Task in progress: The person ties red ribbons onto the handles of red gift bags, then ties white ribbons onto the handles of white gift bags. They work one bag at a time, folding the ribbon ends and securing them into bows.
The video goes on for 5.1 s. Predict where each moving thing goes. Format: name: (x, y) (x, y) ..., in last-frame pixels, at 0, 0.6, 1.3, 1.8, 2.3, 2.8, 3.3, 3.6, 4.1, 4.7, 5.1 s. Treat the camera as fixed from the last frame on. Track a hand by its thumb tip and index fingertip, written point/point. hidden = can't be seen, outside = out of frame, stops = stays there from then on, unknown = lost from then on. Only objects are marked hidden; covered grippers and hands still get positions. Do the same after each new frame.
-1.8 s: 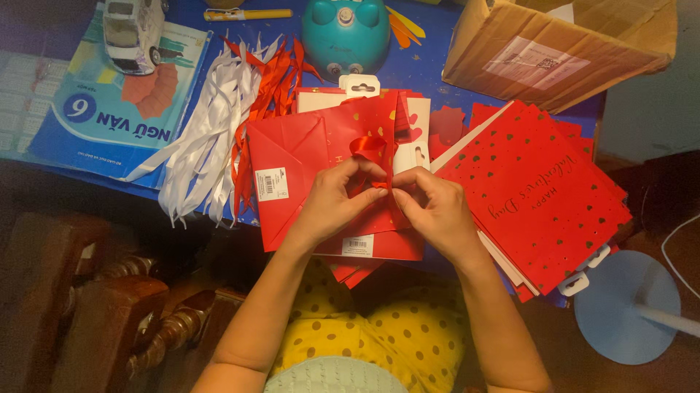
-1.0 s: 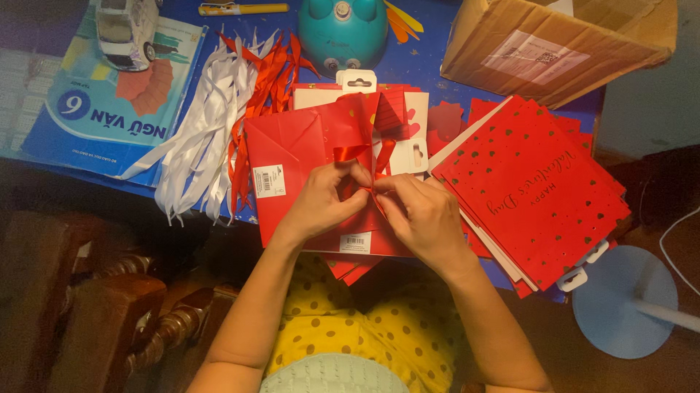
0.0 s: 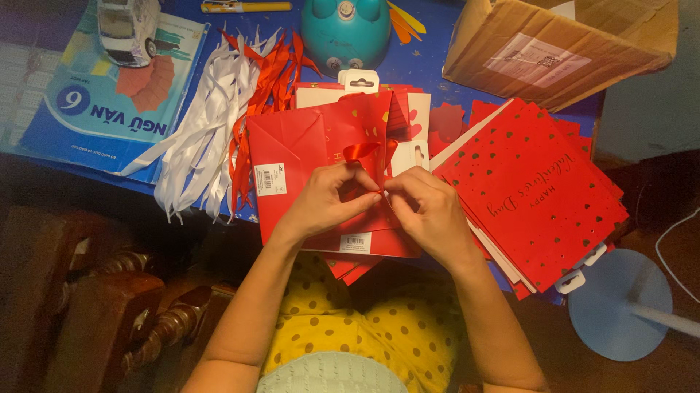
red Valentine's gift bag with gold hearts: (324, 167) (326, 167) (329, 167) (339, 169) (341, 168) (341, 168) (341, 168) (343, 169) (372, 105) (344, 125) (342, 126)
red satin ribbon: (360, 154) (370, 154) (365, 144) (360, 155) (357, 155) (363, 154) (360, 153) (335, 146) (337, 146) (394, 129) (391, 119)
left hand: (375, 198)/(373, 189) (371, 193)/(377, 184) (380, 161)/(376, 142) (383, 171)/(389, 163) (383, 174)/(387, 168) (386, 174)/(390, 167) (382, 168)/(388, 160) (363, 148)/(364, 148) (360, 181)/(350, 161) (411, 168)/(399, 153) (400, 166)/(393, 165)
right hand: (395, 194)/(389, 186) (407, 199)/(396, 191) (382, 202)/(383, 191) (405, 171)/(410, 157) (408, 175)/(412, 171) (410, 166)/(412, 163) (411, 167)/(415, 163) (431, 155)/(417, 170) (448, 181)/(450, 161) (426, 188)/(415, 187) (404, 180)/(411, 162)

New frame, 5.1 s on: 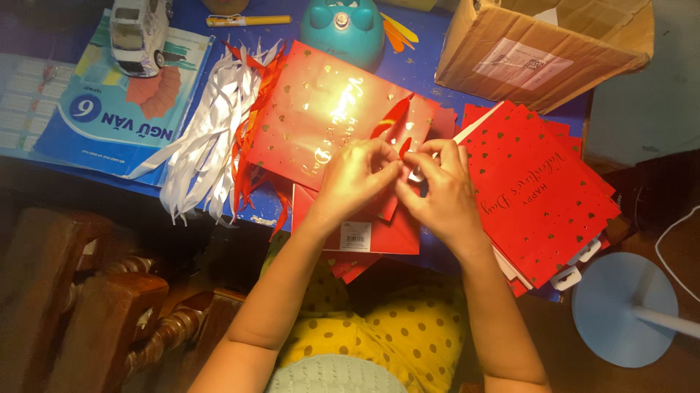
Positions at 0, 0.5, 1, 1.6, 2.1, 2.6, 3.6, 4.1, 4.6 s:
red Valentine's gift bag with gold hearts: (341, 129) (335, 133) (336, 133) (342, 135) (342, 136) (344, 136) (346, 148) stops
red satin ribbon: (388, 122) (355, 136) (356, 129) (355, 127) (354, 125) (335, 112) (363, 126) stops
red satin ribbon: (404, 148) (391, 135) (389, 127) (380, 129) (380, 131) (381, 119) (381, 120) stops
left hand: (398, 167)/(391, 167) (371, 139)/(371, 119) (394, 177)/(385, 170) (384, 168)/(385, 164) (384, 172)/(386, 165) (382, 144)/(379, 127) (399, 145)/(399, 141) (401, 155)/(400, 150) (398, 152)/(397, 151)
right hand: (402, 180)/(407, 162) (392, 187)/(397, 160) (416, 171)/(420, 155) (400, 179)/(409, 167) (401, 177)/(405, 175) (415, 164)/(415, 155) (422, 162)/(426, 138) (414, 163)/(418, 152) (421, 158)/(420, 155)

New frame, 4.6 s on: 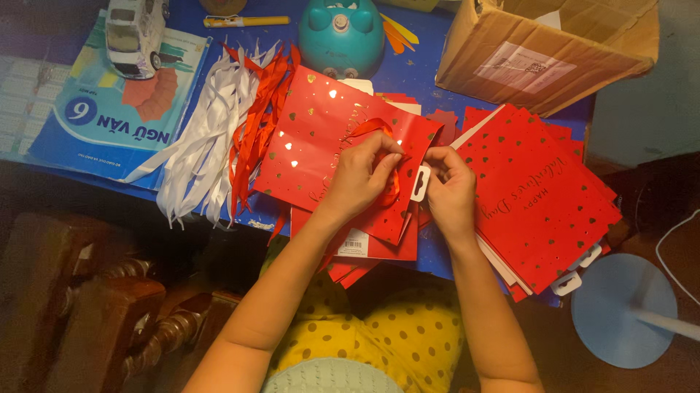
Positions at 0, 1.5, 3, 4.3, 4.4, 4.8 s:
red satin ribbon: (359, 132) (378, 174) (363, 175) (258, 127) (253, 122) (263, 112)
red satin ribbon: (380, 129) (382, 180) (370, 177) (257, 137) (251, 132) (269, 114)
left hand: (397, 156)/(396, 154) (368, 134)/(378, 100) (350, 133)/(361, 102) (280, 22)/outside (281, 24)/outside (294, 40)/outside
right hand: (420, 162)/(419, 159) (380, 194)/(392, 198) (368, 203)/(377, 201) (261, 214)/(247, 214) (247, 193)/(240, 196) (254, 167)/(261, 147)

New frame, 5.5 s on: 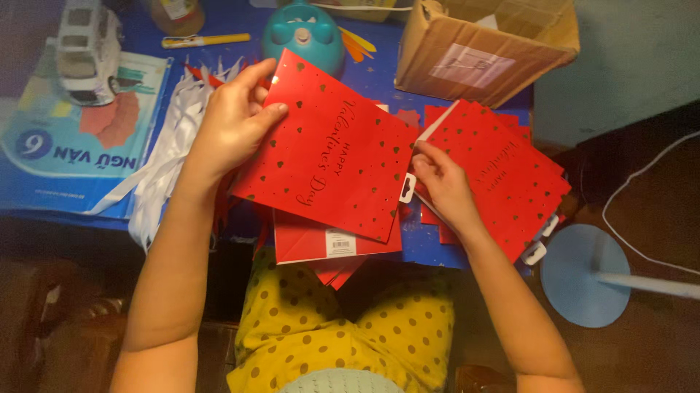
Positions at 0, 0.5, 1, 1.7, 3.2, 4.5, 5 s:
red Valentine's gift bag with gold hearts: (328, 147) (479, 149) (495, 184) (493, 170) stops
white 'Packed with Love' gift bag: (337, 231) (337, 231) (327, 181) (328, 176) (312, 181) (329, 184) (329, 185)
red satin ribbon: hidden (328, 117) (328, 117) (328, 117) (374, 156) (325, 168) (340, 174)
left hand: (284, 112)/(279, 71) (407, 150)/(407, 95) (416, 238)/(425, 192) (357, 247)/(381, 198) (363, 158)/(371, 168) (364, 157)/(362, 156) (377, 179)/(372, 172)
right hand: (416, 162)/(412, 145) (541, 186)/(539, 177) (516, 195)/(523, 175) (347, 123)/(352, 99) (363, 186)/(367, 176) (386, 171)/(380, 155) (385, 163)/(384, 157)

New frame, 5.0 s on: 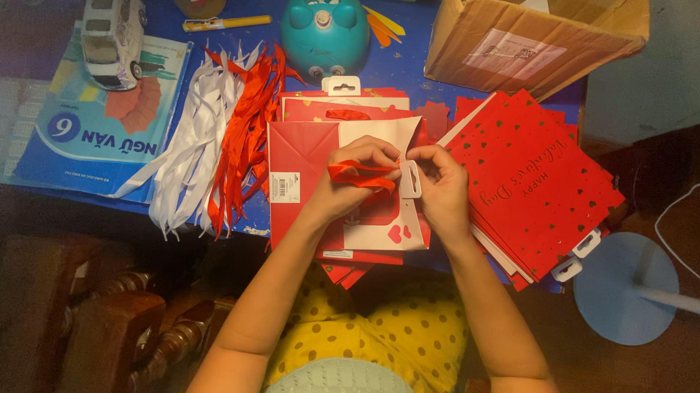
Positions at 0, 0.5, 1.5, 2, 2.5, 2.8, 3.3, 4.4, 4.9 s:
white 'Packed with Love' gift bag: (345, 183) (346, 184) (346, 184) (348, 186) (350, 185) (350, 183) (350, 183) (317, 127) (325, 133)
red satin ribbon: (355, 175) (355, 175) (352, 171) (350, 170) (304, 250) (275, 163) (271, 166) hidden hidden
red satin ribbon: hidden hidden hidden hidden hidden hidden hidden (377, 158) (381, 175)
left hand: (397, 179)/(392, 172) (392, 171)/(393, 169) (392, 165)/(389, 162) (389, 161)/(380, 160) (351, 194)/(341, 190) (249, 95)/(257, 81) (262, 116)/(254, 92) (383, 167)/(366, 148) (390, 167)/(385, 166)
right hand: (407, 161)/(407, 155) (405, 170)/(415, 155) (411, 169)/(412, 162) (415, 172)/(413, 161) (430, 150)/(417, 156) (444, 137)/(422, 146) (423, 155)/(416, 145) (405, 188)/(393, 184) (378, 186)/(392, 135)

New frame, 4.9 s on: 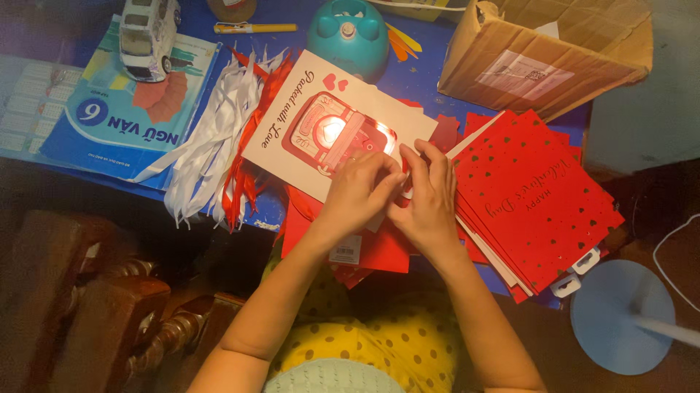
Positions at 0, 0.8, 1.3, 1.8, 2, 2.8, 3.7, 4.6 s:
white 'Packed with Love' gift bag: (340, 139) (340, 143) (357, 141) (358, 141) (357, 141) (358, 139) (356, 140) (358, 150)
red satin ribbon: (392, 183) (404, 175) (393, 136) (394, 138) (394, 139) (394, 138) (387, 147) (382, 164)
left hand: (401, 176)/(395, 174) (382, 204)/(383, 185) (392, 172)/(388, 171) (396, 176)/(394, 168) (397, 180)/(395, 172) (395, 175)/(394, 170) (396, 155)/(378, 117) (400, 165)/(400, 161)
right hand: (387, 194)/(405, 146) (408, 185)/(437, 141) (411, 182)/(414, 170) (411, 176)/(410, 171) (413, 172)/(412, 170) (420, 172)/(420, 169) (407, 176)/(413, 165) (416, 175)/(422, 173)

